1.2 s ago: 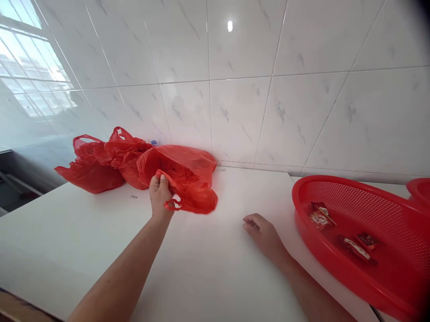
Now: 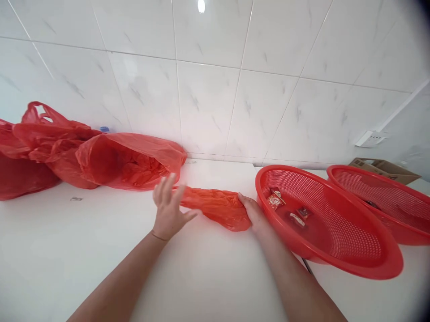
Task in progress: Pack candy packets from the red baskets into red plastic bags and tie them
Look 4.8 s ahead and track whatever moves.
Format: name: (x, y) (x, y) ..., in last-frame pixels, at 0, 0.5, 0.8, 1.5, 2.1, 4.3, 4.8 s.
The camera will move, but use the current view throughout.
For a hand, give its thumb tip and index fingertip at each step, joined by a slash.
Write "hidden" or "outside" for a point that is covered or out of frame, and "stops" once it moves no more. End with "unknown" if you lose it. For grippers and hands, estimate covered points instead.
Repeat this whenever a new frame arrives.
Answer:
small red plastic bag: (216, 207) (208, 207) (207, 206) (213, 191) (203, 186) (210, 216) (213, 220)
left hand: (200, 207)/(186, 185) (189, 197)/(189, 202) (167, 185)/(168, 192) (188, 195)/(192, 186) (182, 194)/(179, 191) (177, 218)/(198, 200) (206, 214)/(210, 209)
right hand: (239, 193)/(232, 199) (230, 208)/(230, 204) (243, 196)/(242, 199) (227, 203)/(224, 200) (234, 201)/(233, 209) (229, 212)/(228, 198) (231, 227)/(225, 221)

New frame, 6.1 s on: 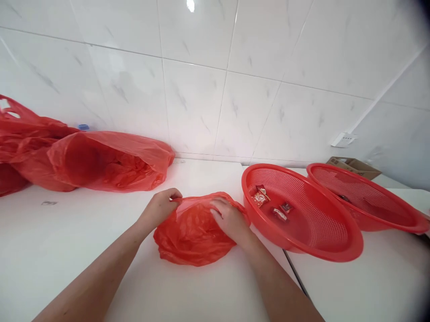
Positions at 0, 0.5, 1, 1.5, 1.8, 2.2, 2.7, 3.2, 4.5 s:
small red plastic bag: (197, 231) (190, 214) (201, 208) (208, 216) (205, 214) (196, 211) (197, 213) (198, 210) (205, 220)
red perforated basket: (300, 212) (300, 212) (300, 212) (300, 212) (300, 212) (300, 212) (292, 206) (310, 218) (331, 233)
red and white patterned candy packets: (260, 196) (260, 196) (260, 196) (260, 196) (260, 196) (260, 196) (260, 196) (260, 196) (290, 213)
left hand: (179, 200)/(181, 201) (170, 194)/(165, 197) (176, 196)/(168, 187) (192, 209)/(192, 199) (189, 202)/(194, 197) (175, 199)/(174, 201) (173, 198)/(170, 196) (174, 198)/(171, 197) (172, 195)/(172, 196)
right hand: (214, 210)/(208, 205) (219, 212)/(212, 210) (211, 243)/(199, 244) (247, 240)/(230, 235) (232, 234)/(224, 223) (225, 212)/(216, 199) (284, 237)/(277, 220) (305, 270)/(282, 248) (295, 211)/(293, 215)

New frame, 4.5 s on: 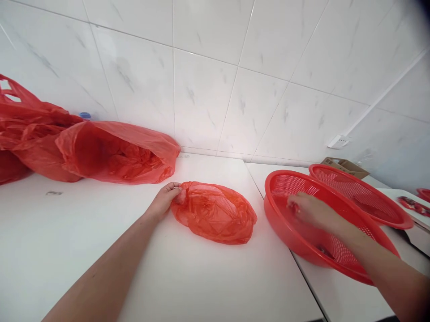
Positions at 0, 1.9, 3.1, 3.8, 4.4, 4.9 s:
small red plastic bag: (215, 213) (217, 209) (216, 212) (214, 192) (224, 213) (220, 214)
red and white patterned candy packets: (294, 207) (209, 201) (209, 201) hidden hidden hidden
dark red and white candy packets: (325, 251) hidden (220, 215) hidden hidden hidden
left hand: (184, 189)/(182, 190) (185, 190)/(182, 193) (196, 198)/(191, 187) (178, 152)/(174, 158) (179, 158)/(176, 159) (193, 177)/(205, 165)

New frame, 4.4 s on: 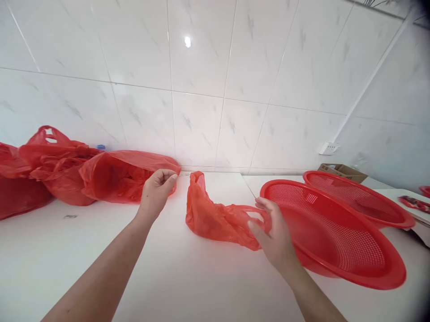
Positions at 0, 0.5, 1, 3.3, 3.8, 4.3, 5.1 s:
small red plastic bag: (218, 220) (217, 223) (219, 226) (219, 229) (217, 196) (215, 200) (217, 206)
left hand: (178, 175)/(176, 177) (191, 191)/(202, 180) (195, 183)/(195, 179) (203, 208)/(203, 209) (197, 187)/(197, 184) (198, 197)/(197, 194) (196, 190)/(205, 190)
right hand: (251, 220)/(257, 200) (248, 240)/(250, 227) (260, 242)/(253, 234) unknown

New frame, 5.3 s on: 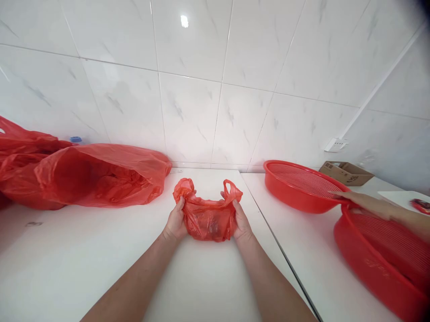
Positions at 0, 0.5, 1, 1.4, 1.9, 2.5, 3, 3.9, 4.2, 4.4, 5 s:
small red plastic bag: (209, 216) (211, 223) (215, 232) (216, 236) (216, 238) (212, 235) (213, 235) (216, 224) (215, 213) (214, 214) (216, 228)
left hand: (186, 195)/(196, 194) (193, 201)/(193, 206) (208, 205)/(207, 208) (217, 218)/(213, 202) (207, 206)/(209, 211) (210, 211)/(203, 216) (206, 216)/(203, 218) (198, 211)/(196, 215) (186, 201)/(184, 206) (185, 201)/(182, 206) (214, 228)/(220, 207)
right hand: (232, 200)/(223, 196) (230, 198)/(231, 211) (218, 203)/(210, 199) (219, 201)/(217, 212) (221, 203)/(216, 213) (214, 216)/(215, 204) (213, 217)/(209, 208) (237, 200)/(239, 197) (240, 199)/(246, 199) (240, 201)/(244, 199) (216, 215)/(215, 213)

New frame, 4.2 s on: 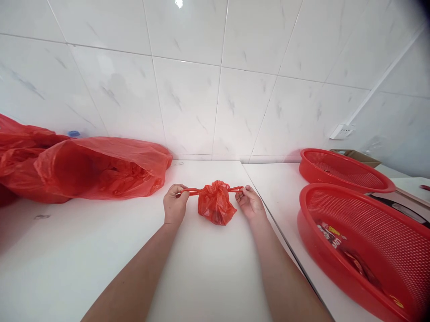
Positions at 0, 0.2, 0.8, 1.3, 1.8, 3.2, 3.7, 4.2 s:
small red plastic bag: (216, 203) (216, 203) (218, 217) (207, 213) (118, 227) hidden hidden hidden
large open translucent red bag: (104, 168) (104, 168) (104, 168) (104, 168) (104, 168) (104, 168) (130, 176) hidden
red bag stuffed with crumpled bags: hidden hidden outside outside outside outside outside (104, 163)
left hand: (187, 192)/(186, 196) (186, 192)/(184, 196) (216, 217)/(221, 197) (198, 215)/(207, 208) (105, 231)/(119, 218) outside unknown
right hand: (242, 189)/(248, 189) (241, 190)/(246, 188) (217, 205)/(217, 203) (224, 201)/(222, 197) (222, 202)/(221, 199) (159, 212)/(161, 192) (188, 197)/(197, 179) unknown

